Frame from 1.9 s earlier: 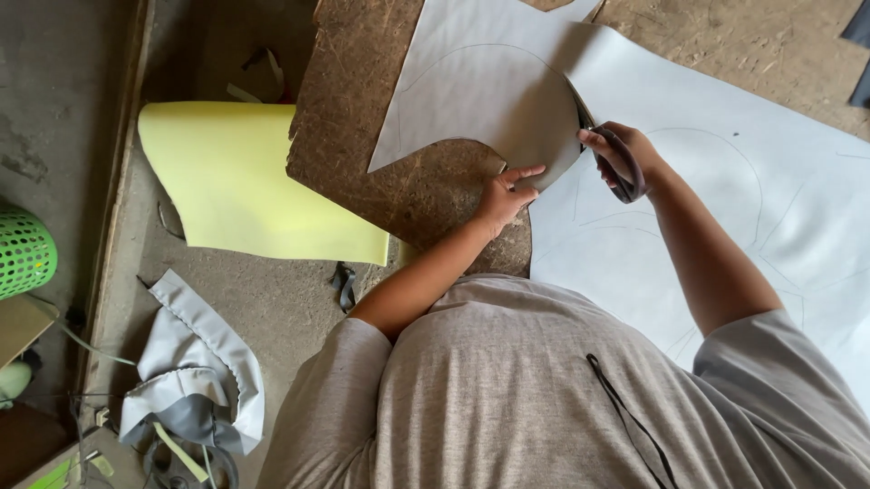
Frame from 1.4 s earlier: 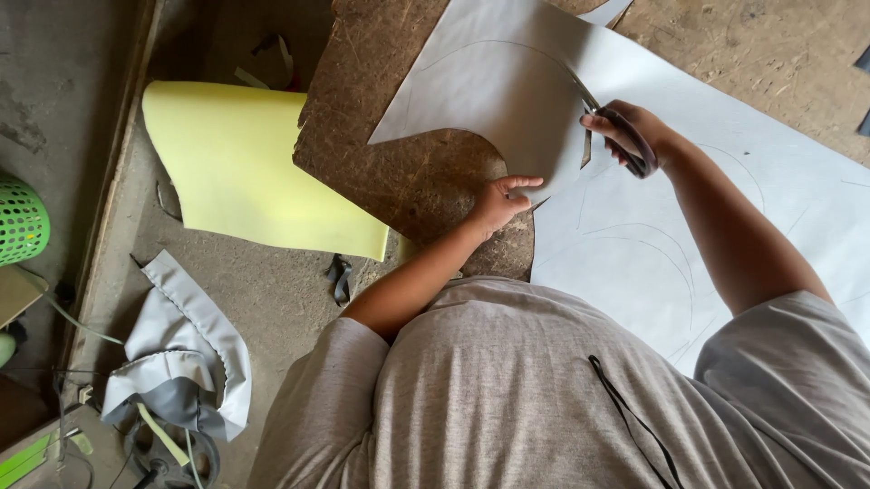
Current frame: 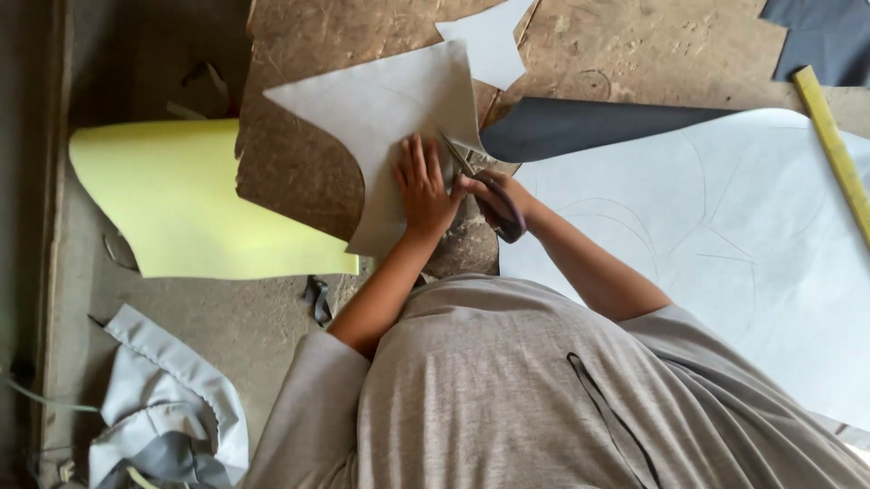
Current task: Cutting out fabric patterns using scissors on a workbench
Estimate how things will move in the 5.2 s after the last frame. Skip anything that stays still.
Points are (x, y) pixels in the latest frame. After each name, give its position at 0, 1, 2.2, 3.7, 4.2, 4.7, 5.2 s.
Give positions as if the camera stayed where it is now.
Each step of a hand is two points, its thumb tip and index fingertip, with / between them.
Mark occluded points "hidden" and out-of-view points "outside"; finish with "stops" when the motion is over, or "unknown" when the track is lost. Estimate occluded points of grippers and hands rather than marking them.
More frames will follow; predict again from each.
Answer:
large dark-handled scissors: (487, 193) (484, 169) (476, 152) (450, 200) (427, 200) (420, 196) (406, 179)
crescent-shaped grey fabric piece: (394, 125) (401, 127) (402, 142) (337, 166) (328, 165) (324, 170) (322, 176)
left hand: (466, 177)/(433, 142) (456, 171)/(454, 143) (454, 204)/(461, 180) (327, 201)/(329, 182) (377, 192)/(378, 169) (376, 199)/(380, 176) (378, 208)/(383, 186)
right hand: (461, 180)/(470, 197) (449, 155)/(466, 168) (441, 151)/(461, 156) (423, 186)/(442, 213) (401, 187)/(417, 209) (391, 179)/(413, 194) (371, 170)/(401, 183)

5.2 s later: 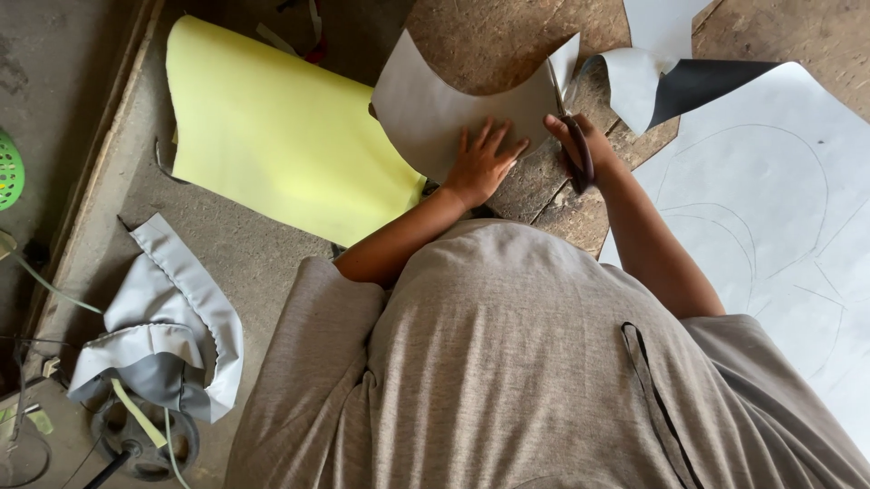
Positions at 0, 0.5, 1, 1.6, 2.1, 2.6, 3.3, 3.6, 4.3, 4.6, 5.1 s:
large dark-handled scissors: (571, 133) (585, 118) (648, 206) (669, 281) (750, 383) (673, 368) (606, 318) (618, 320) (628, 297) (652, 284) (682, 254)
large pale grey marked fabric sheet: (761, 211) (761, 211) (761, 211) (761, 211) (818, 306) (662, 233) (622, 191) (622, 191) (661, 218) (678, 219) (738, 251)
crescent-shaped grey fabric piece: (455, 120) (459, 124) (472, 137) (778, 49) outside hidden hidden hidden hidden hidden hidden
left hand: (514, 160)/(530, 139) (514, 167)/(526, 143) (472, 138)/(470, 108) outside (731, 114)/(739, 85) outside (585, 263)/(623, 241) (622, 262)/(618, 263) (622, 270)/(618, 271) (620, 271)/(615, 271) (622, 264)/(626, 267)
right hand: (544, 115)/(557, 138) (565, 93)/(570, 116) (641, 189)/(635, 202) (662, 268)/(669, 268) (745, 368)/(746, 368) (666, 359)/(666, 356) (612, 303)/(595, 306) (620, 302)/(606, 309) (637, 276)/(620, 287) (661, 261)/(636, 274) (699, 226)/(673, 249)

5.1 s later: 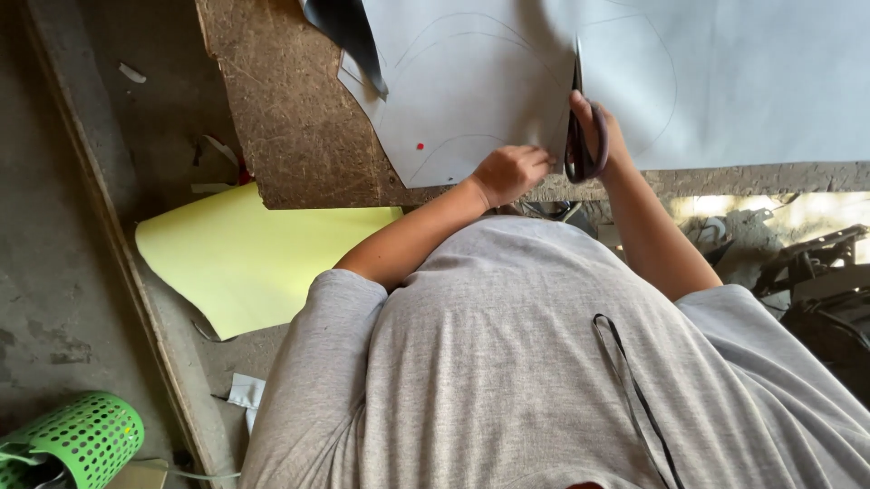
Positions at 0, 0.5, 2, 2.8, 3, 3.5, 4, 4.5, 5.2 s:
large dark-handled scissors: (582, 122) (583, 72) outside (596, 209) (566, 216) (563, 215) (553, 198) (543, 184) (521, 158)
large pale grey marked fabric sheet: (625, 82) (652, 62) (684, 144) stops
rounded grey fabric piece with red dot: hidden hidden (459, 100) (437, 146) (432, 155) (430, 157) (436, 165) (433, 176) (417, 182)
grey fabric section with curled black-backed tail: hidden hidden outside (527, 102) (523, 116) (526, 119) (535, 127) (528, 135) (499, 114)
left hand: (547, 168)/(551, 168) (537, 168)/(543, 165) (540, 171)/(541, 166) (504, 199)/(501, 193) (511, 218)/(500, 210) (526, 182)/(524, 174) (529, 193)/(528, 191) (522, 218)/(522, 214) (506, 233)/(504, 231)
right hand: (572, 89)/(573, 123) (572, 37)/(578, 76) outside (570, 200)/(576, 222) (545, 200)/(548, 220) (545, 203)/(544, 220) (535, 182)/(537, 197) (524, 167)/(530, 188) (495, 149)/(506, 163)

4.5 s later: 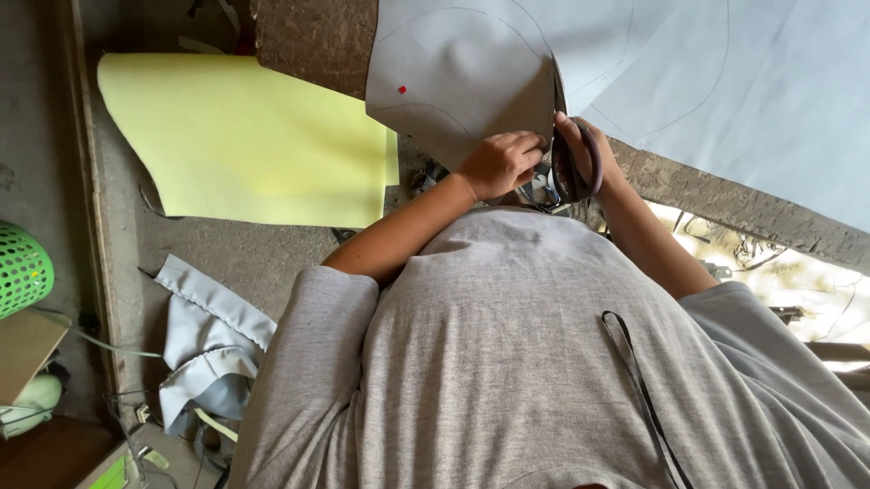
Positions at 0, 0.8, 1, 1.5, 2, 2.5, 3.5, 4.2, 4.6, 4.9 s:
large dark-handled scissors: (570, 136) (562, 95) (565, 73) (559, 42) (556, 3) outside outside outside (641, 55) (656, 86)
rounded grey fabric piece with red dot: (462, 84) (443, 86) (439, 80) (436, 72) (434, 74) (433, 77) (434, 74) (449, 73) (446, 102) (538, 66)
grey fabric section with curled black-backed tail: (598, 41) (584, 6) outside outside outside outside outside outside stops
left hand: (536, 164)/(537, 159) (513, 174)/(513, 172) (523, 161)/(519, 158) (545, 122)/(560, 94) (544, 122)/(560, 94) (547, 123)/(559, 94) (553, 122)/(565, 93) (463, 66)/(451, 39) (394, 113)/(349, 104) (535, 56)/(546, 31)
right hand: (560, 108)/(554, 137) (540, 73)/(542, 98) (538, 57)/(550, 82) (531, 38)/(544, 55) (526, 23)/(540, 26) (510, 7)/(519, 2) (435, 14)/outside outside (628, 36)/(618, 57) (649, 65)/(638, 81)

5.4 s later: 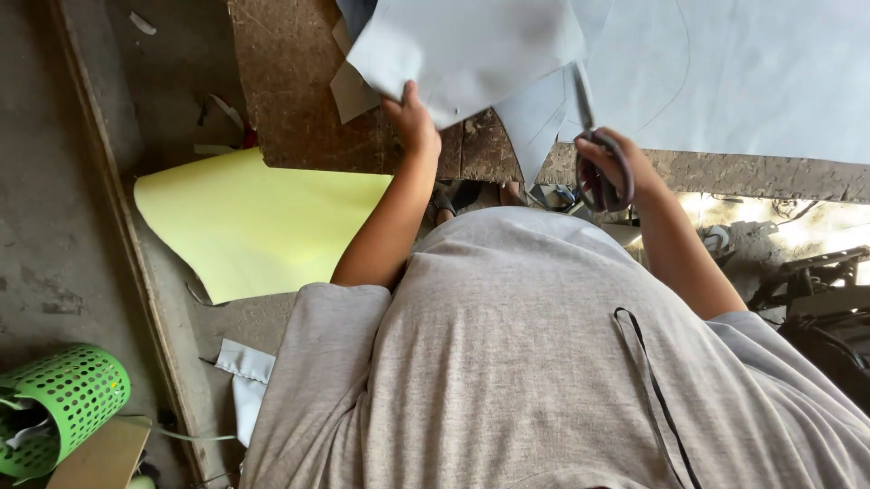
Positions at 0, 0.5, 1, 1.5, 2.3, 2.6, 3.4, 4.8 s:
large dark-handled scissors: (595, 149) (585, 164) (577, 130) (579, 130) (591, 117) (597, 147) (596, 129) (561, 142)
rounded grey fabric piece with red dot: (465, 48) (471, 53) (466, 57) (472, 61) (477, 70) (477, 70) (484, 73) (467, 60)
left hand: (408, 82)/(398, 79) (474, 106)/(452, 79) (548, 86)/(548, 91) (557, 105)/(555, 106) (552, 132)/(555, 122) (533, 133)/(559, 114) (522, 151)/(547, 132) (539, 98)/(534, 60)
right hand: (577, 146)/(579, 153) (573, 141)/(561, 167) (558, 106)/(560, 151) (561, 105)/(564, 137) (577, 89)/(576, 116) (576, 124)/(580, 152) (571, 110)/(581, 128) (550, 108)/(542, 137)

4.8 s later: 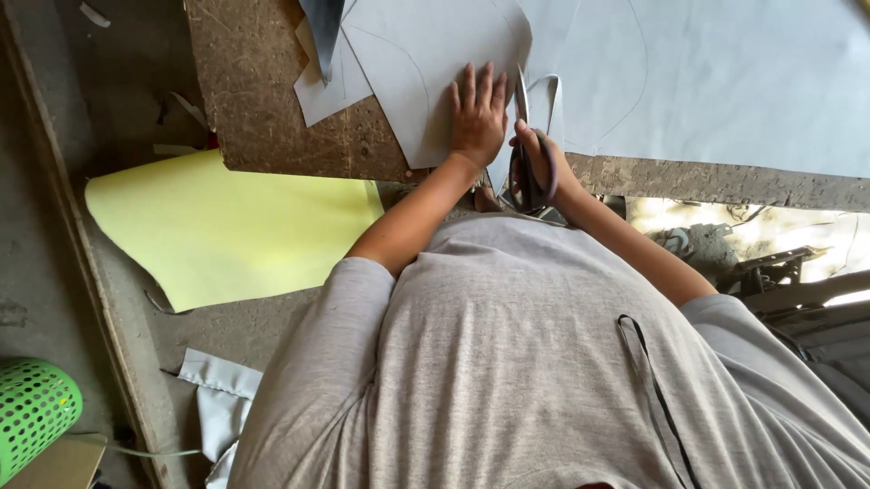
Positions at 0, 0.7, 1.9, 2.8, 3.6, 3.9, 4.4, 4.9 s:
large dark-handled scissors: (529, 152) (539, 139) (544, 149) (550, 136) (570, 119) (574, 115) (572, 138) (534, 168)
rounded grey fabric piece with red dot: (438, 68) (455, 74) (458, 60) (466, 75) (471, 78) (470, 77) (403, 72) (444, 77)
left hand: (509, 107)/(504, 69) (504, 129)/(522, 99) (477, 152)/(495, 113) (510, 131)/(527, 102) (499, 153)/(527, 134) (490, 154)/(524, 142) (342, 64)/(339, 39) (418, 73)/(384, 59)
right hand: (518, 119)/(511, 147) (528, 110)/(522, 136) (536, 118)/(528, 146) (541, 106)/(534, 136) (550, 89)/(553, 116) (558, 83)/(556, 107) (554, 122)/(558, 137) (510, 173)/(525, 180)

